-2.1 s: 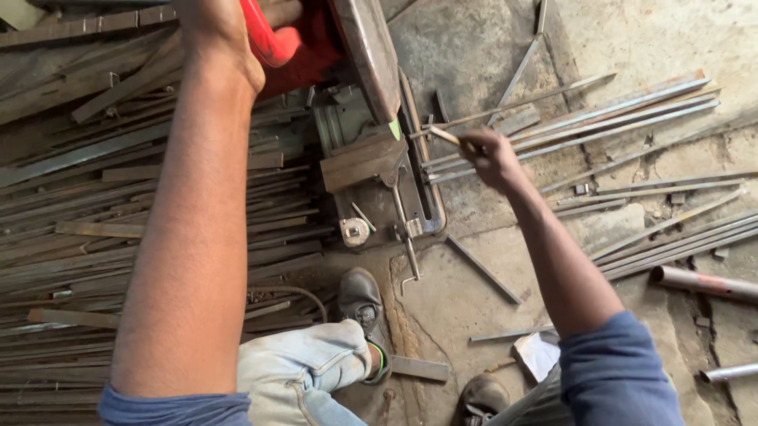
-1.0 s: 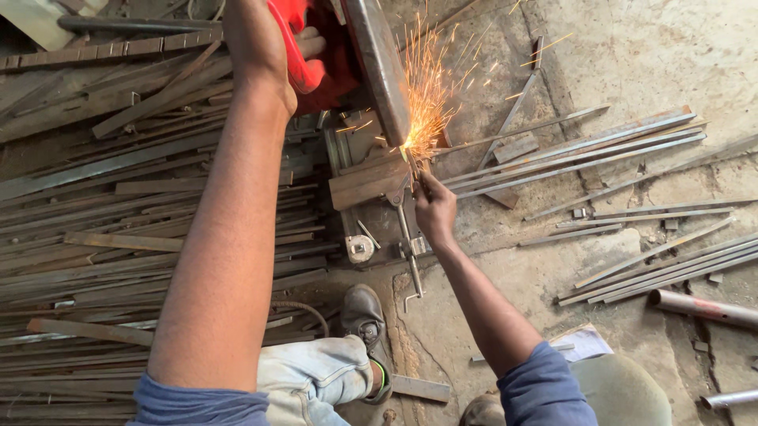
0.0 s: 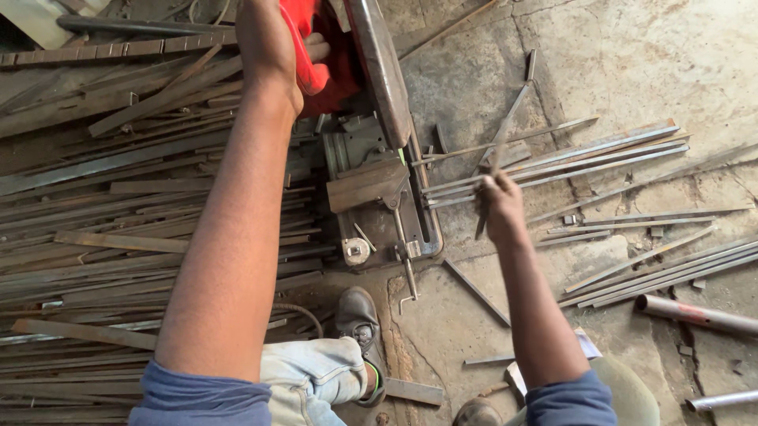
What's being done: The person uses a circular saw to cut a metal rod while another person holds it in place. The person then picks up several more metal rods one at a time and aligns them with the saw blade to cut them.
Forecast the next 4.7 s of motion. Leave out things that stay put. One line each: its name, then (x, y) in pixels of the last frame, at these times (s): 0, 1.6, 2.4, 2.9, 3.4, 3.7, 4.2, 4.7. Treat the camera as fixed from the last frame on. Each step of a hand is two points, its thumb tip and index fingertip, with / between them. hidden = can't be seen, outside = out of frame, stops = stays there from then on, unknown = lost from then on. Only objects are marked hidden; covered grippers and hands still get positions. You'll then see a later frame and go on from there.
chop saw with red handle: (355, 71) (334, 65) (345, 73) (352, 78) stops
short square metal rod: (489, 189) (478, 243) (541, 250) stops
short square metal rod: (476, 292) (476, 292) (469, 274) (432, 207) (449, 174) (471, 130) (538, 155) (430, 209)
left hand: outside/(294, 3) outside/(311, 7) unknown
right hand: (489, 174)/(484, 166) (458, 246)/(453, 242) (471, 273)/(474, 270) (425, 192)/(412, 189) (434, 180)/(431, 167) (440, 150)/(434, 144) (542, 162)/(550, 142) (423, 193)/(411, 194)

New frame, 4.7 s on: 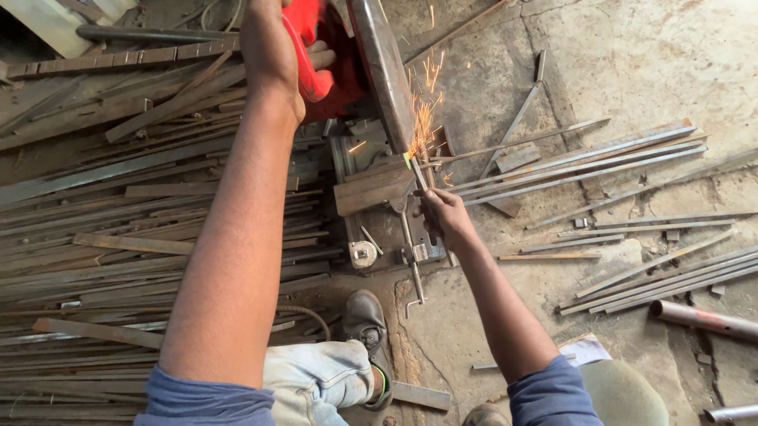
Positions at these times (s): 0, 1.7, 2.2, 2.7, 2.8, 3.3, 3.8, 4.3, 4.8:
chop saw with red handle: (358, 73) hidden hidden (354, 78) (356, 81) (350, 87) (352, 79) stops
short square metal rod: (432, 211) (559, 237) (559, 251) stops
short square metal rod: (523, 361) (523, 361) (533, 347) (441, 216) (425, 207) (433, 197) (467, 137) (503, 140) (431, 215)
right hand: (429, 193)/(417, 194) (557, 272)/(577, 272) (525, 342)/(532, 349) (447, 213)/(447, 198) (437, 201)/(427, 193) (433, 201)/(434, 183) (451, 148)/(446, 142) (507, 157)/(501, 149) (426, 194)/(411, 191)

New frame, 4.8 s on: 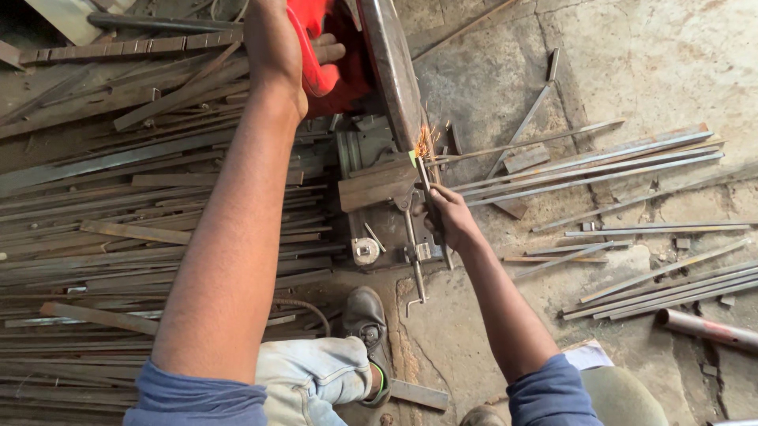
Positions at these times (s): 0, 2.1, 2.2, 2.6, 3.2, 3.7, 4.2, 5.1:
chop saw with red handle: (361, 73) hidden hidden hidden (379, 83) stops
short square metal rod: (435, 213) (620, 229) stops
long square metal rod: (583, 182) (583, 182) (587, 154) (738, 81) (540, 282) (509, 281) (610, 257) (647, 137)
right hand: (431, 191)/(416, 187) (514, 191)/(510, 181) (528, 181)/(522, 168) (690, 86)/(690, 73) (525, 243)/(511, 252) (490, 262)/(491, 246) (559, 221)/(533, 201) (603, 159)/(588, 133)

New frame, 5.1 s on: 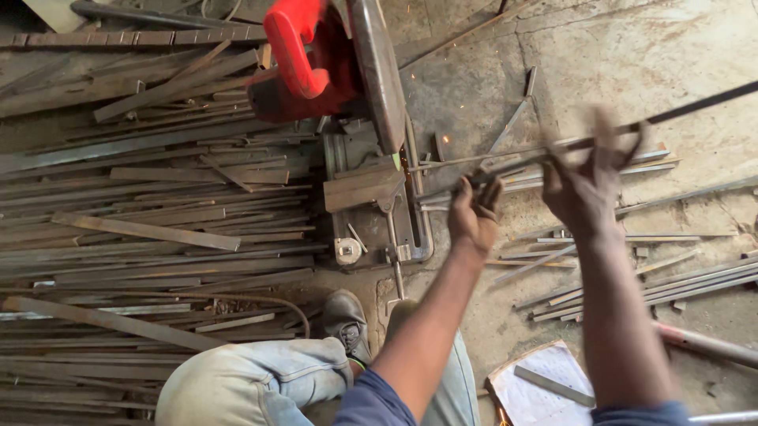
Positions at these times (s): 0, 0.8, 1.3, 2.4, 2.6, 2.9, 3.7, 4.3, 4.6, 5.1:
long square metal rod: (592, 141) (478, 306) (538, 251) (508, 224) (483, 214) (489, 200) (502, 210) stops
long square metal rod: (646, 206) (646, 206) (646, 206) (646, 206) (646, 206) (646, 206) (521, 228) (484, 290) (502, 273) (576, 210)
left hand: (462, 182)/(470, 176) (440, 220)/(438, 226) (459, 181)/(463, 185) (440, 235)/(442, 233) (438, 225)/(439, 222) (440, 212)/(441, 207) (484, 222)/(483, 223) (448, 213)/(449, 218) (450, 195)/(451, 202) (463, 175)/(468, 172)
right hand: (559, 163)/(544, 137) (481, 315)/(467, 311) (533, 255)/(536, 250) (515, 222)/(508, 218) (540, 211)/(531, 200) (540, 221)/(534, 216) (465, 230)/(458, 201) (486, 300)/(472, 290) (494, 277)/(495, 265) (558, 211)/(553, 200)

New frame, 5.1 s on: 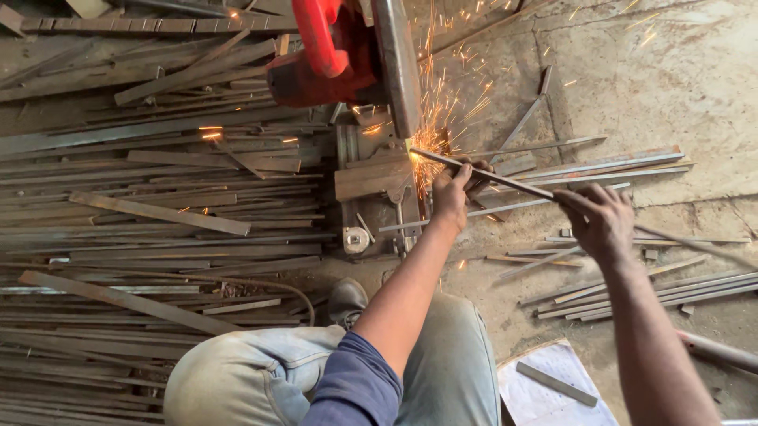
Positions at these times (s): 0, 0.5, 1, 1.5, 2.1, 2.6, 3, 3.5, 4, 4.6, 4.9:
long square metal rod: (580, 207) (637, 170) (489, 291) (553, 227) (519, 215) (510, 210) stops
long square metal rod: (560, 181) (560, 181) (560, 181) (560, 181) (560, 181) (559, 170) (545, 172) (578, 196) (591, 153) (531, 246) (514, 284)
left hand: (468, 165)/(473, 163) (537, 271)/(544, 285) (454, 207)/(450, 211) (478, 166)/(481, 173) (443, 219)/(448, 221) (458, 221)/(464, 226) (468, 179)/(472, 187) (468, 156)/(474, 159) (461, 139)/(465, 137) (447, 169)/(452, 172) (436, 188)/(444, 190)
right hand: (561, 205)/(557, 194) (621, 184)/(610, 172) (490, 297)/(476, 292) (557, 228)/(561, 226) (526, 207)/(521, 193) (487, 180)/(482, 174) (500, 176)/(480, 159) (560, 198)/(561, 188) (568, 154)/(573, 148) (528, 243)/(517, 243) (500, 276)/(498, 267)

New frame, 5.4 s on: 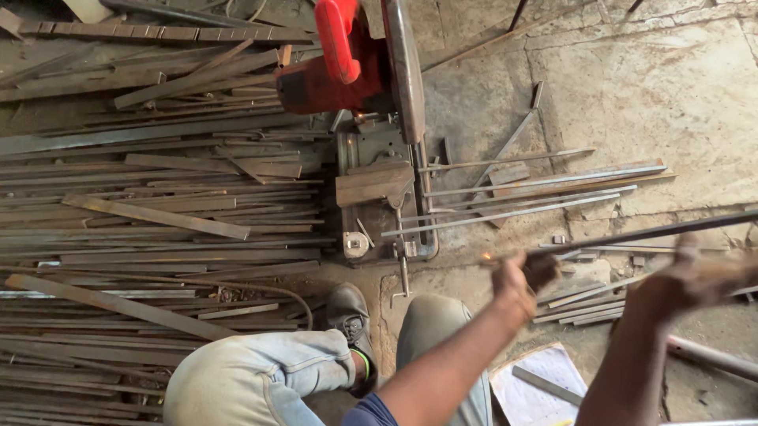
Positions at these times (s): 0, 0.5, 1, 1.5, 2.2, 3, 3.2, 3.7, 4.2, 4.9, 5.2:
long square metal rod: (634, 237) (489, 284) (544, 244) (549, 247) (503, 225) stops
long square metal rod: (546, 181) (546, 181) (546, 181) (546, 181) (546, 181) (575, 174) (569, 154) (571, 146) (502, 269) (519, 278) (549, 240)
left hand: (520, 249)/(527, 254) (461, 199)/(455, 206) (464, 177)/(472, 182) (458, 178)/(466, 179) (431, 228)/(435, 226) (464, 134)/(466, 146) (461, 138)/(463, 140) (460, 136)/(463, 134) (450, 197)/(450, 202) (445, 185)/(453, 192) (443, 196)/(450, 198)
right hand: (702, 237)/outside (495, 281)/(483, 282) (533, 238)/(533, 232) (530, 235)/(533, 231) (504, 183)/(497, 170) (509, 153)/(500, 142) (513, 148)/(502, 139) (514, 139)/(499, 130) (480, 240)/(476, 248) (501, 264)/(501, 255) (521, 224)/(522, 221)

